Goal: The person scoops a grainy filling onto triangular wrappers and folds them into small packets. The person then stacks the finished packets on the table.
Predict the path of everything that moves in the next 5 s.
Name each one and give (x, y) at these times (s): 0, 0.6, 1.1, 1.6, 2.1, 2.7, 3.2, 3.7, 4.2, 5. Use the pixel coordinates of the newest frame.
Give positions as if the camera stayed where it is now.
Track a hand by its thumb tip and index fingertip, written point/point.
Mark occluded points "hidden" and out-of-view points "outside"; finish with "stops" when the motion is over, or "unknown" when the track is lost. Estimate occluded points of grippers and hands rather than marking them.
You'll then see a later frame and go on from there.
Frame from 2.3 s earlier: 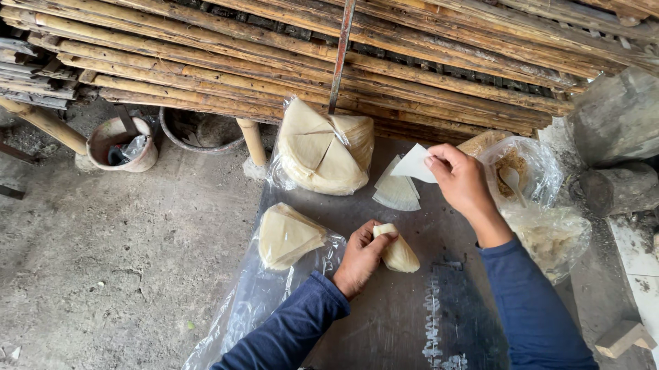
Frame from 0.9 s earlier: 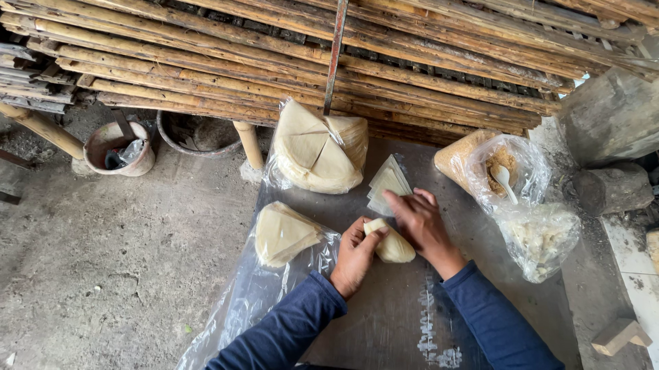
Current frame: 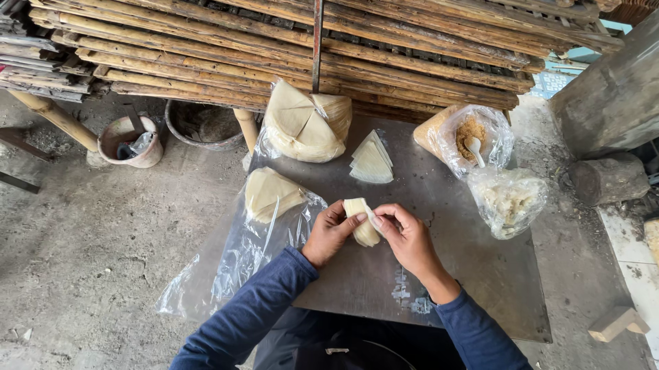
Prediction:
small bunch of triangular wrappers: (361, 222) (349, 219) (346, 218) (346, 218) (350, 205) (359, 217) (352, 214) stops
thin triangular wrapper: hidden (405, 165) (365, 162) (365, 164) (365, 171) stops
left hand: (362, 217)/(365, 211) (345, 206)/(348, 203) (342, 206)/(344, 205) (342, 205)/(344, 204) (339, 202)/(351, 197) (356, 210)/(359, 209) (352, 207)/(350, 208) (353, 212)/(351, 210) (352, 213)/(352, 207) (342, 204)/(342, 210)
right hand: (377, 219)/(375, 215) (410, 160)/(409, 157) (367, 178)/(362, 171) (365, 188)/(358, 176) (359, 210)/(359, 195) (369, 211)/(367, 208) (364, 213)/(363, 208) (362, 214)/(360, 211) (359, 220)/(361, 215) (424, 150)/(422, 150)

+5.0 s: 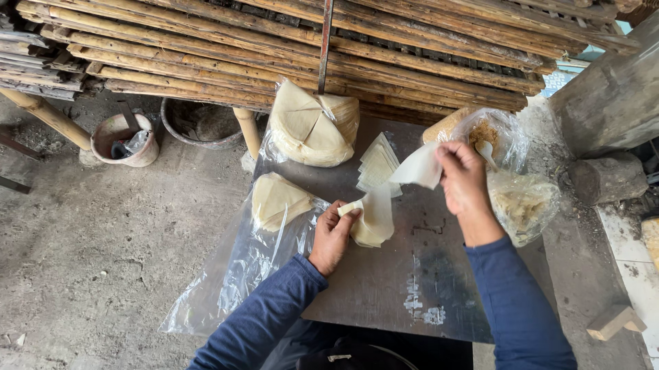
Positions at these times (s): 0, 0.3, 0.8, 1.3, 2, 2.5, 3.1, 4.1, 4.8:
thin triangular wrapper: (418, 168) (409, 133) (377, 172) (376, 175) (374, 177) hidden hidden hidden hidden
thin triangular wrapper: hidden hidden hidden hidden (382, 206) (375, 180) (375, 181) (374, 186) (374, 186)
left hand: (356, 211)/(356, 217) (352, 208)/(354, 215) (355, 210)/(355, 216) (356, 210)/(357, 215) (364, 215)/(363, 220) (359, 208)/(358, 216) (360, 211)/(359, 218) (368, 221)/(377, 215) (368, 218)/(370, 217)
right hand: (441, 153)/(439, 153) (414, 142)/(411, 138) (380, 198)/(370, 184) (376, 204)/(369, 190) (385, 202)/(380, 203) (388, 170)/(383, 165) (379, 205)/(370, 188) (385, 218)/(385, 206) (376, 226)/(378, 212)

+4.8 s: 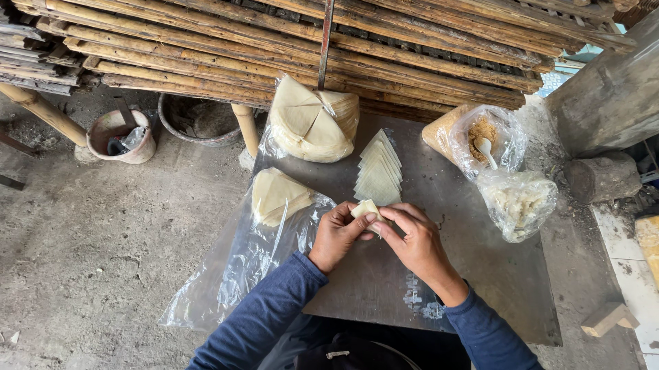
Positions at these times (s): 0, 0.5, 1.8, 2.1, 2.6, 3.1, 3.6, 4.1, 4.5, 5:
small bunch of triangular wrappers: (367, 214) (369, 220) (386, 259) (386, 259) (382, 229) (378, 222) (382, 234) (381, 269) (385, 290) (384, 289)
thin triangular wrapper: hidden hidden hidden hidden hidden hidden hidden (408, 205) (375, 193) (374, 192)
left hand: (369, 215)/(371, 215) (371, 216)/(372, 214) (389, 255)/(389, 252) (388, 255)/(389, 253) (377, 224)/(381, 221) (375, 227)/(382, 219) (376, 230)/(381, 225) (388, 267)/(389, 262) (389, 283)/(388, 279) (388, 285)/(388, 281)
right hand: (378, 223)/(381, 209) (384, 216)/(381, 210) (375, 216)/(370, 197) (374, 216)/(370, 199) (398, 208)/(394, 195) (386, 233)/(387, 212) (393, 231)/(386, 222) (418, 196)/(413, 198) (388, 185)/(385, 176) (374, 217)/(369, 199)

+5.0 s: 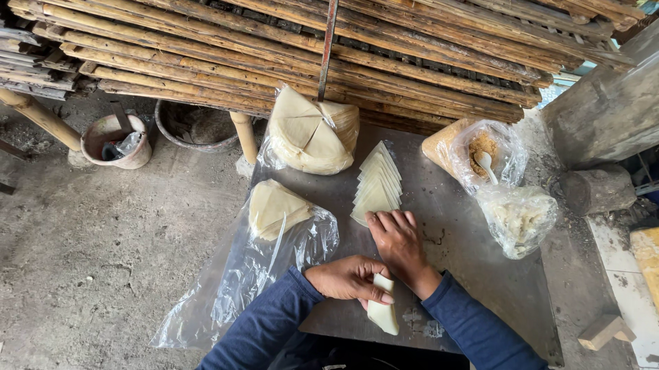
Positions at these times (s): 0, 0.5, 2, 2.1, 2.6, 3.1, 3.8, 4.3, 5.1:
small bunch of triangular wrappers: (383, 305) (387, 298) (387, 269) (394, 285) (389, 310) (387, 311) (392, 267) (383, 248) (388, 313)
thin triangular wrapper: hidden hidden (406, 241) (418, 233) (381, 211) (374, 213) (376, 221) stops
left hand: (387, 301)/(388, 296) (387, 290)/(391, 287) (382, 269)/(389, 264) (385, 292)/(392, 288) (383, 307)/(393, 302) (382, 310)/(393, 303) (383, 268)/(391, 264) (381, 253)/(387, 249) (382, 305)/(388, 303)
right hand: (374, 230)/(369, 212) (367, 231)/(365, 214) (413, 235)/(408, 233) (426, 217)/(420, 214) (399, 197)/(398, 189) (377, 235)/(371, 220) (397, 224)/(392, 210) (388, 266)/(393, 248) (432, 196)/(430, 191)

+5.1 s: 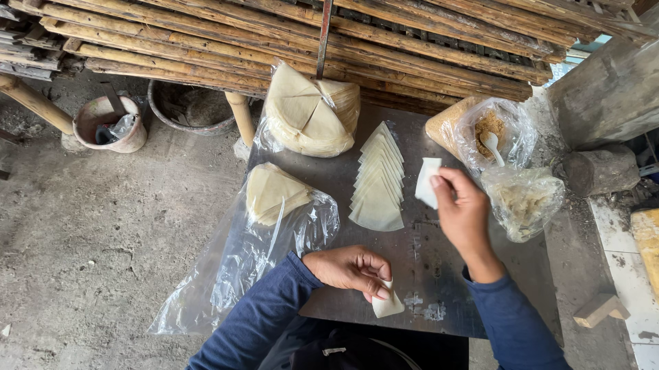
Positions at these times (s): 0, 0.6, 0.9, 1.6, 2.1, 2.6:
small bunch of triangular wrappers: (387, 301) (386, 305) (387, 306) (390, 238) (403, 253) (383, 214)
thin triangular wrapper: (428, 183) (373, 207) (373, 208) (377, 213) (377, 213) hidden
left hand: (381, 293)/(387, 291) (381, 298)/(385, 297) (381, 300)/(385, 298) (374, 233)/(386, 232) (350, 199)/(362, 217) (336, 191)/(346, 204)
right hand: (434, 181)/(432, 175) (374, 237)/(370, 215) (368, 244)/(366, 220) (406, 249)/(407, 219) (410, 239)/(403, 235) (396, 204)/(392, 192)

